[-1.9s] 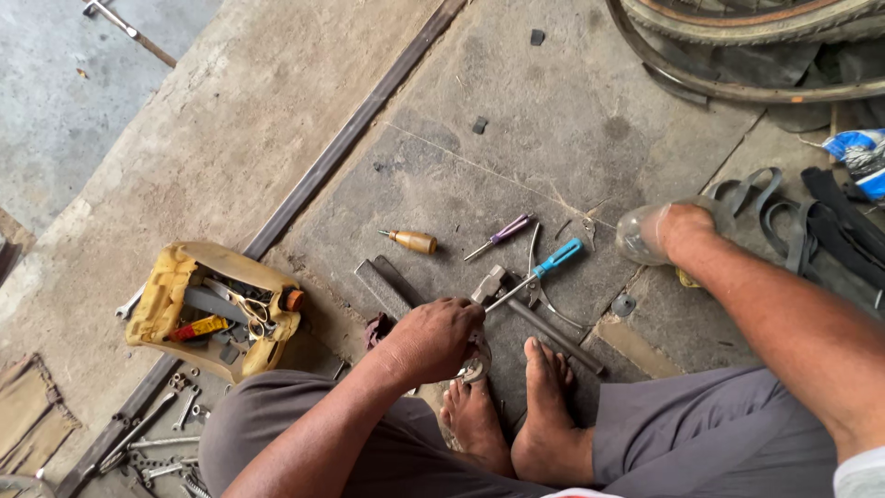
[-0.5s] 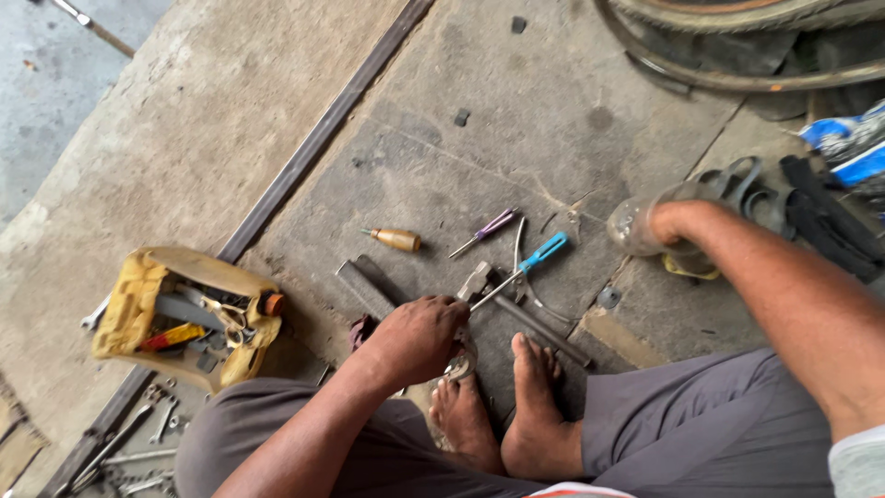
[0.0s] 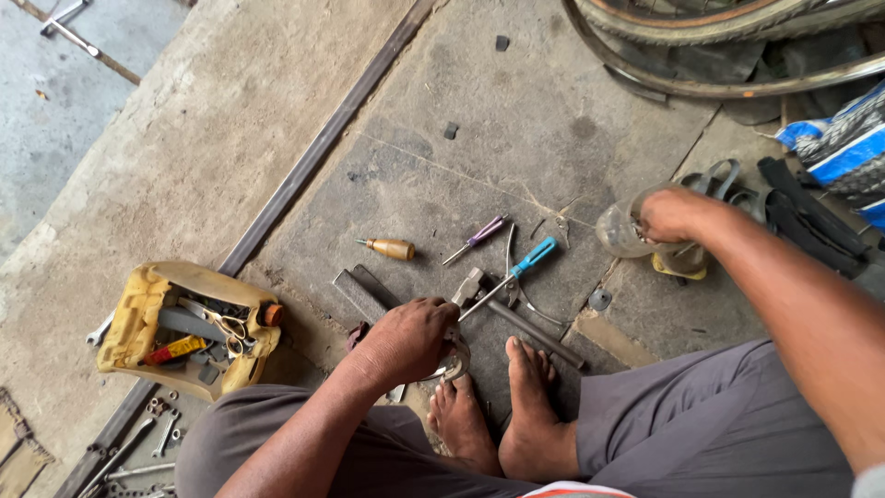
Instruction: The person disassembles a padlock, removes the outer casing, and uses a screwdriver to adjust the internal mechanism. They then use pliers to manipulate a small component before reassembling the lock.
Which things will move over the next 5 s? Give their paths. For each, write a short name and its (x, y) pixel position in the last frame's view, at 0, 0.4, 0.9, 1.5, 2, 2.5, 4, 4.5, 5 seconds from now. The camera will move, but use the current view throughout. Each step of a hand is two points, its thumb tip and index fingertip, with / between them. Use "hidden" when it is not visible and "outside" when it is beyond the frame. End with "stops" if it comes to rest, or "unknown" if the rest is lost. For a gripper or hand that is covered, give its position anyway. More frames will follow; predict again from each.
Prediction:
ring-shaped metal lock casing: (448, 358) (475, 360) (553, 412) (542, 376) (554, 358) (546, 358) (539, 332) (561, 369) (556, 386)
small brass lock cylinder mechanism: hidden hidden hidden hidden hidden hidden hidden (579, 417) (561, 443)
small silver key: hidden (664, 254) (620, 291) (594, 335) (567, 343) (555, 347) hidden hidden hidden
left hand: (454, 349)/(455, 316) (478, 351)/(474, 314) (547, 399)/(535, 369) (534, 371)/(520, 350) (542, 371)/(533, 341) (546, 369)/(535, 346) (546, 370)/(551, 348) (553, 427)/(557, 404) (523, 425)/(554, 402)
right hand: (656, 237)/(654, 232) (674, 268)/(666, 251) (631, 304)/(622, 299) (602, 341)/(594, 318) (579, 348)/(581, 334) (567, 353)/(570, 343) (570, 384)/(574, 342) (597, 418)/(598, 407) (602, 447)/(591, 437)

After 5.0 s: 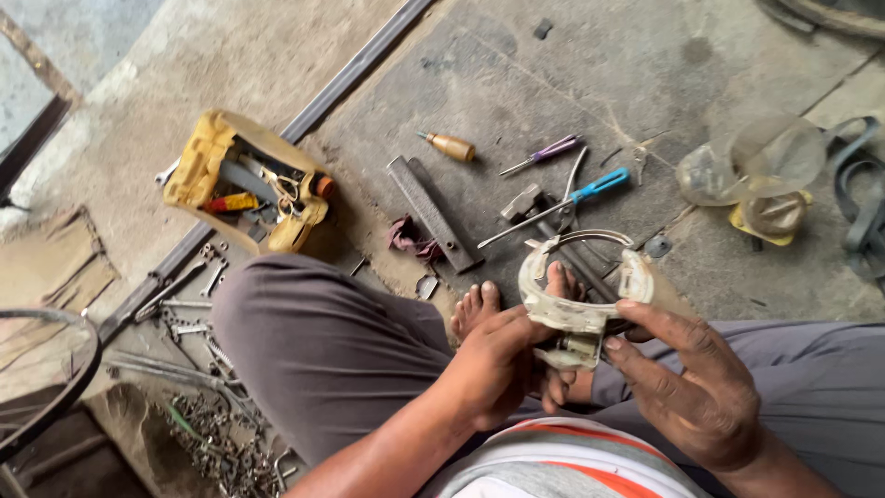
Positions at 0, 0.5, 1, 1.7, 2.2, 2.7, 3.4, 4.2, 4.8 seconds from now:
ring-shaped metal lock casing: (585, 293) (586, 293) (589, 299) (613, 309) (591, 292) (590, 292) (577, 290) (594, 291) (603, 281)
small brass lock cylinder mechanism: (574, 349) (578, 350) (580, 352) (581, 376) (589, 368) (586, 354) (573, 341) (575, 335) (570, 330)
small silver key: hidden (623, 356) (623, 360) (629, 390) (638, 358) (630, 356) (616, 355) stops
left hand: (538, 323)/(577, 312) (547, 322)/(578, 326) (552, 327)/(575, 352) (552, 344)/(569, 300) (551, 331)/(578, 326) (551, 330)/(577, 325) (544, 348)/(575, 313) (546, 336)/(583, 304) (523, 329)/(577, 287)
right hand: (617, 362)/(609, 347) (609, 370)/(627, 331) (605, 367)/(628, 341) (607, 402)/(637, 369) (619, 381)/(641, 334) (623, 367)/(635, 336) (611, 361)/(620, 344) (615, 359)/(629, 350) (614, 358)/(627, 352)

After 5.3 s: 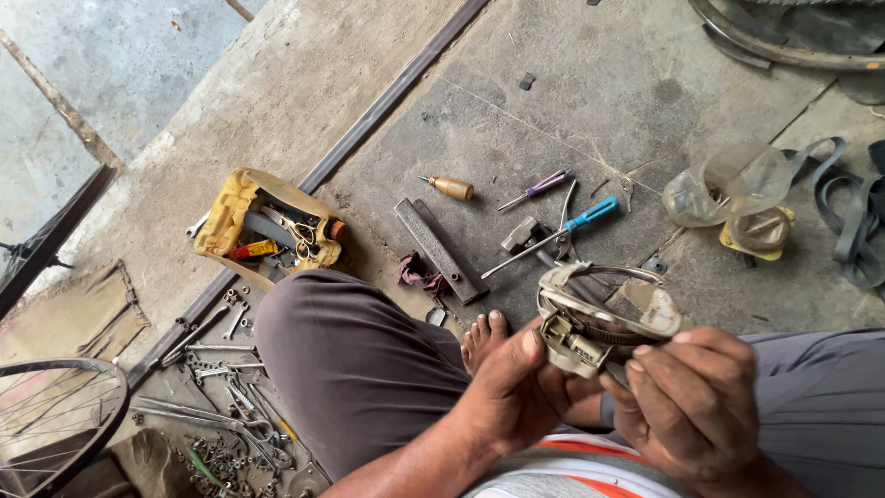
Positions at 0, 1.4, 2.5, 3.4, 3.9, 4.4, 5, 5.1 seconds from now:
ring-shaped metal lock casing: (606, 307) (556, 301) (596, 380) (592, 327) (590, 319) (593, 319) (465, 278) (462, 278)
small brass lock cylinder mechanism: (574, 346) (557, 332) (584, 419) (579, 371) (583, 366) (591, 366) (479, 308) (481, 312)
small silver key: (617, 372) hidden hidden (608, 389) (618, 381) (621, 379) hidden hidden
left hand: (532, 334)/(588, 313) (589, 352)/(556, 298) (600, 439)/(592, 336) (563, 382)/(596, 316) (572, 382)/(579, 322) (560, 354)/(570, 311) (480, 309)/(468, 273) (486, 321)/(470, 278)
right hand: (610, 376)/(629, 367) (586, 342)/(585, 290) (622, 435)/(598, 364) (616, 393)/(623, 367) (627, 391)/(639, 368) (654, 384)/(651, 365) (599, 265)/(612, 260) (586, 249)/(597, 239)

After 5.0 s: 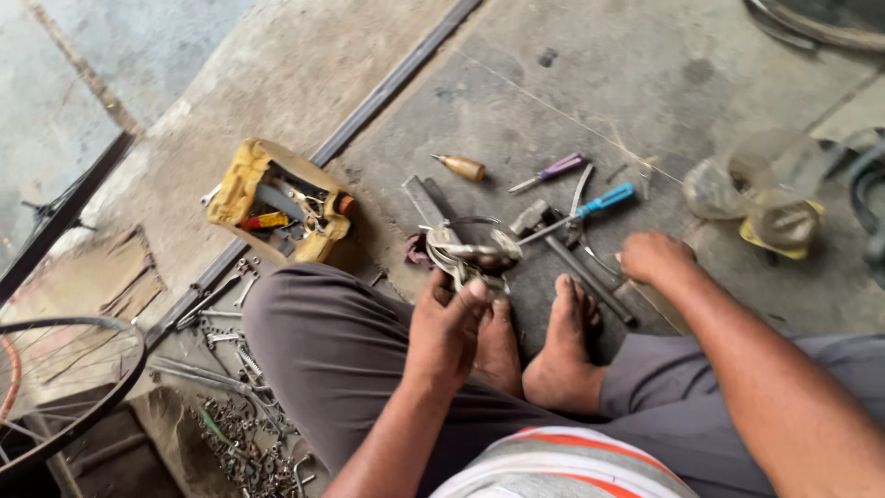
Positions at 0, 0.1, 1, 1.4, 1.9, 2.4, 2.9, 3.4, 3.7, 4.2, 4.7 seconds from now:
ring-shaped metal lock casing: (472, 253) (468, 252) (475, 235) (495, 243) (497, 253) (514, 256) (516, 261) (485, 238) (563, 128) (552, 133) (552, 133)
small brass lock cylinder mechanism: (484, 284) (486, 287) (502, 277) (514, 291) (514, 288) (523, 303) (532, 307) (607, 303) (645, 265) (592, 269) (564, 306)
small silver key: hidden hidden (641, 236) (641, 236) (641, 236) (641, 236) (641, 236) (641, 236) (641, 236) (641, 236) (624, 253)
purple-handled screwdriver: (549, 173) (549, 173) (605, 330) (590, 333) (582, 340) (591, 293) (586, 288) (645, 302) (682, 273) (635, 272) (665, 287)
left hand: (484, 284)/(475, 249) (490, 296)/(477, 254) (510, 306)/(486, 242) (527, 323)/(501, 252) (530, 316)/(498, 249) (551, 318)/(516, 252) (549, 318)/(519, 259) (516, 267)/(495, 239) (550, 156)/(535, 139) (595, 266)/(590, 261) (565, 317)/(565, 294)
right hand: (613, 251)/(628, 247) (602, 235)/(613, 224) (623, 341)/(608, 292) (603, 348)/(590, 312) (589, 362)/(589, 324) (546, 316)/(571, 290) (547, 305)/(550, 293) (607, 301)/(616, 298) (633, 274)/(655, 260) (612, 292)/(618, 258) (640, 257)/(631, 236)

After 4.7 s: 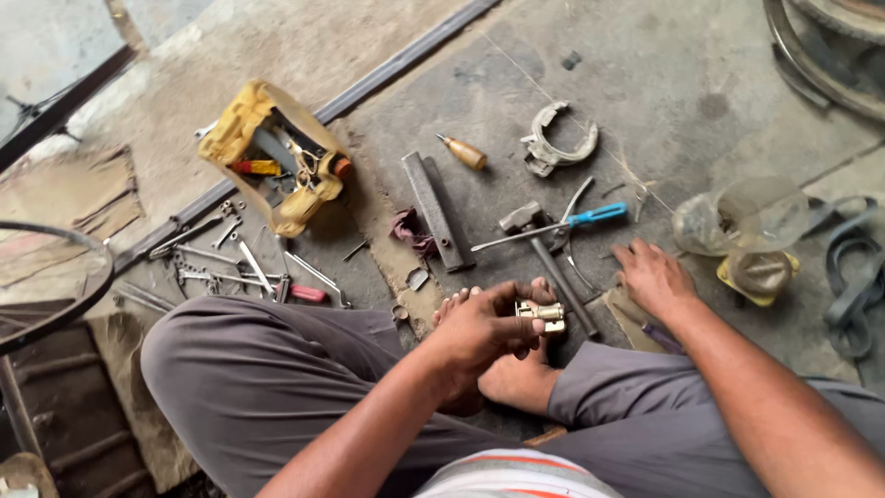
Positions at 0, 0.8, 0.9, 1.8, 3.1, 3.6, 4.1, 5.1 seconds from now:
small brass lock cylinder mechanism: (541, 315) (500, 331) (500, 330) (498, 336) (514, 357) (519, 350) (505, 343) (519, 350)
small silver key: (611, 272) (562, 308) (560, 326) (546, 344) (551, 358) (555, 360) stops
left hand: (540, 326)/(544, 303) (491, 343)/(509, 319) (487, 340)/(511, 323) (484, 344)/(512, 332) (505, 368)/(517, 339) (517, 365)/(530, 321) (505, 360)/(501, 290) (519, 364)/(515, 338)
right hand: (625, 276)/(621, 254) (585, 319)/(584, 294) (580, 341)/(586, 315) (570, 360)/(574, 342) (557, 376)/(557, 365) (549, 380)/(546, 364) (550, 386)/(541, 370) (564, 357)/(571, 383)

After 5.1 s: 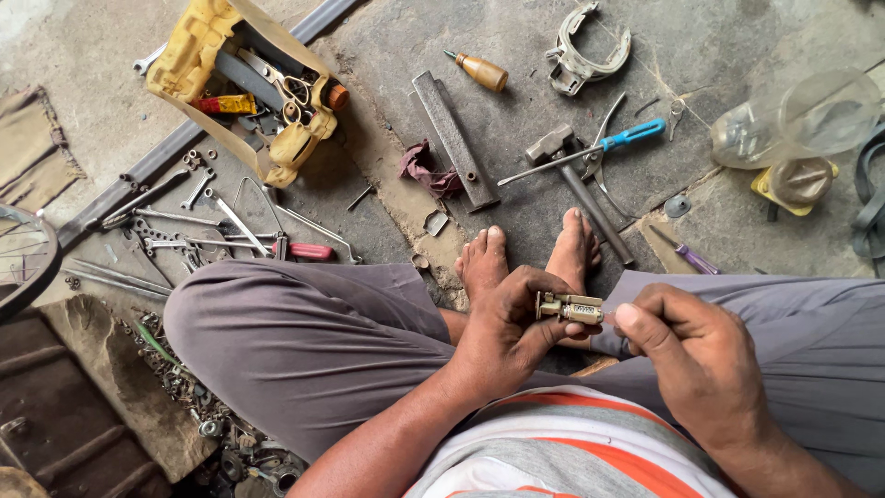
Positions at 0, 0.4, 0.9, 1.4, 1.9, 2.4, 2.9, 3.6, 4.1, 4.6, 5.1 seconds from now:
small brass lock cylinder mechanism: (570, 308) (569, 312) (562, 312) (550, 319) (549, 318) (553, 308) (558, 304) (563, 310) (561, 314) (556, 314) (551, 311)
small silver key: (613, 318) (613, 321) (603, 328) (599, 343) (592, 345) (601, 326) (598, 311) (605, 322) (601, 322) (598, 325) (588, 327)
left hand: (571, 324)/(564, 296) (572, 329)/(567, 303) (568, 329)/(567, 304) (555, 331)/(559, 310) (545, 336)/(556, 312) (556, 319)/(558, 304) (564, 323)/(564, 295) (576, 326)/(563, 305) (576, 332)/(563, 309) (559, 323)/(560, 306) (554, 325)/(556, 303)
right hand: (626, 313)/(631, 338) (627, 315)/(637, 349) (606, 332)/(622, 347) (591, 348)/(605, 348) (585, 352)/(599, 350) (593, 332)/(605, 328) (611, 317)/(610, 318) (622, 312)/(618, 340) (619, 318)/(622, 344) (610, 332)/(617, 341) (593, 337)/(606, 342)

